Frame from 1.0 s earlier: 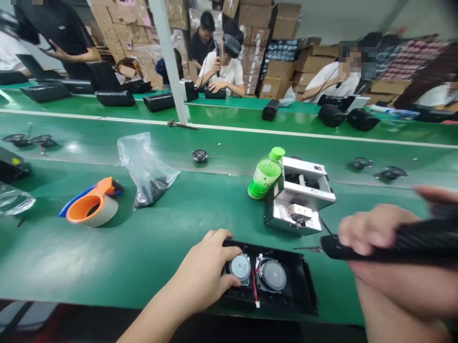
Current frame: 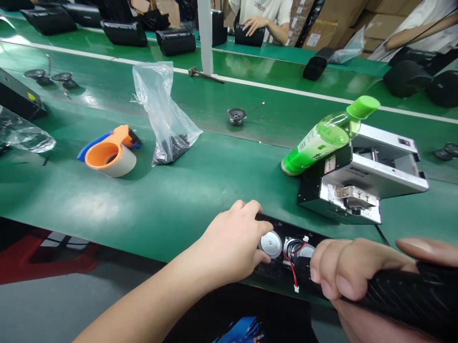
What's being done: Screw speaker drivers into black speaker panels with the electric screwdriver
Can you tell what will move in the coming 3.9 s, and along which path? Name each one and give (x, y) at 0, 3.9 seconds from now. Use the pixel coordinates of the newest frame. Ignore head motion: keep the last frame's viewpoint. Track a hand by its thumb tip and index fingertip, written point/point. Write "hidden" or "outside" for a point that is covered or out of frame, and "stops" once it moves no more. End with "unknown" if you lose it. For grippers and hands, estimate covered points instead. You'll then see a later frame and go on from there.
black electric screwdriver: (404, 295) (373, 215)
black speaker panel with two drivers: (285, 257) (307, 264)
left hand: (268, 258)/(265, 237) (281, 286)/(269, 206)
right hand: outside/(418, 250) (341, 204)/(326, 198)

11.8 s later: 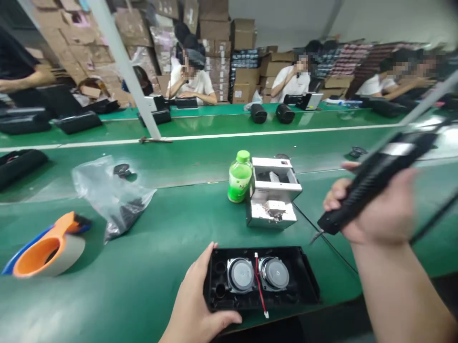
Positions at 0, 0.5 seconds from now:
black electric screwdriver: (376, 176) (311, 190)
right hand: (417, 164)/(344, 169) (314, 191)/(306, 182)

